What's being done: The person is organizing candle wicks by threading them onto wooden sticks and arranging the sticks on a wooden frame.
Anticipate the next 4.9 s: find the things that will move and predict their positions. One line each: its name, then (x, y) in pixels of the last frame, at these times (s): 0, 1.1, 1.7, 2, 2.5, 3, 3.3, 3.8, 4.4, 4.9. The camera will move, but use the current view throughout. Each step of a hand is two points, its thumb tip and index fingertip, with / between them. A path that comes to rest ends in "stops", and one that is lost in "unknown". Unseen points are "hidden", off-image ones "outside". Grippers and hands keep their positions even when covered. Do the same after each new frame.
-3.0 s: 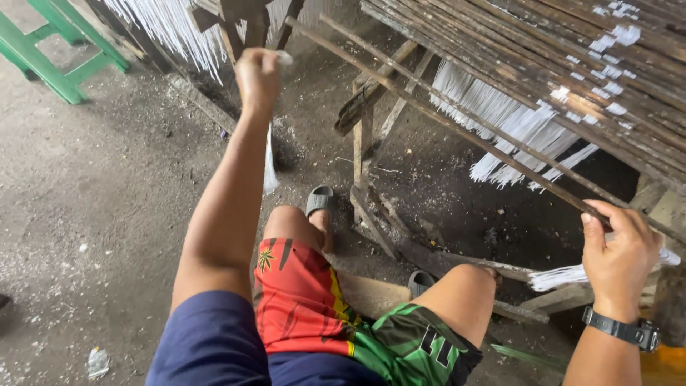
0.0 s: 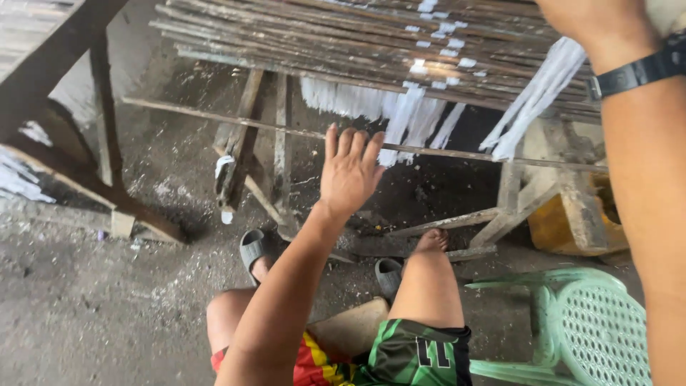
wooden stick with small bunch of wicks: hidden (430, 41) (417, 109) (412, 102) (433, 96) (436, 99) (434, 96) (430, 92) (427, 97) (427, 97)
bare wooden stick: (364, 144) (381, 156) (391, 158) (397, 157) stops
left hand: (381, 169)/(378, 135) (380, 166)/(382, 139) (380, 167)/(383, 136) (387, 160)/(387, 134) (406, 161)/(392, 134) (395, 115)/(371, 82) (404, 118)/(386, 106) (398, 116)/(376, 118) (396, 16)/(378, 1) (393, 19)/(375, 5)

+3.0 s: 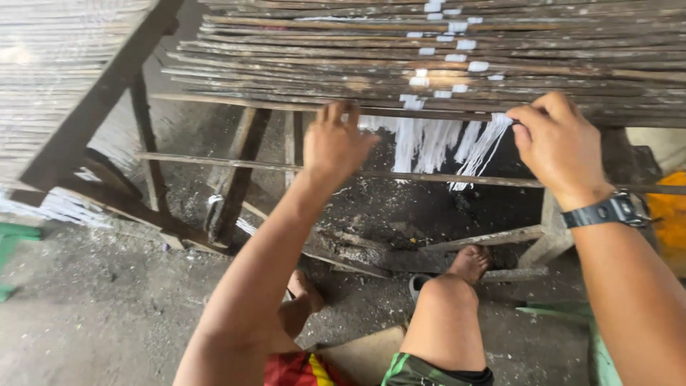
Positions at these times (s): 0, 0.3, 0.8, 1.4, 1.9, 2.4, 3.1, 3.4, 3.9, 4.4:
bunch of wooden sticks: (423, 75) (423, 75) (423, 75) (423, 75) (423, 75) (414, 90) (419, 100) (419, 100) (420, 94) (428, 90)
wooden stick full of wicks: (413, 21) (413, 21) (413, 21) (413, 21) (413, 21) (413, 21) (413, 21) (413, 21) (401, 32) (410, 31)
left hand: (382, 136)/(357, 101) (385, 140)/(369, 127) (382, 137)/(363, 139) (388, 26)/(372, 11) (384, 30)/(369, 16) (384, 37)/(362, 34) (375, 43)/(361, 46) (374, 41)/(363, 40) (401, 35)/(391, 23) (411, 34)/(399, 24)
right hand: (519, 129)/(512, 116) (526, 124)/(521, 114) (516, 126)/(516, 111) (512, 129)/(512, 113) (493, 31)/(494, 21) (467, 38)/(480, 33) (444, 46)/(459, 15) (451, 50)/(460, 30) (456, 49)/(465, 32) (463, 44)/(467, 26)

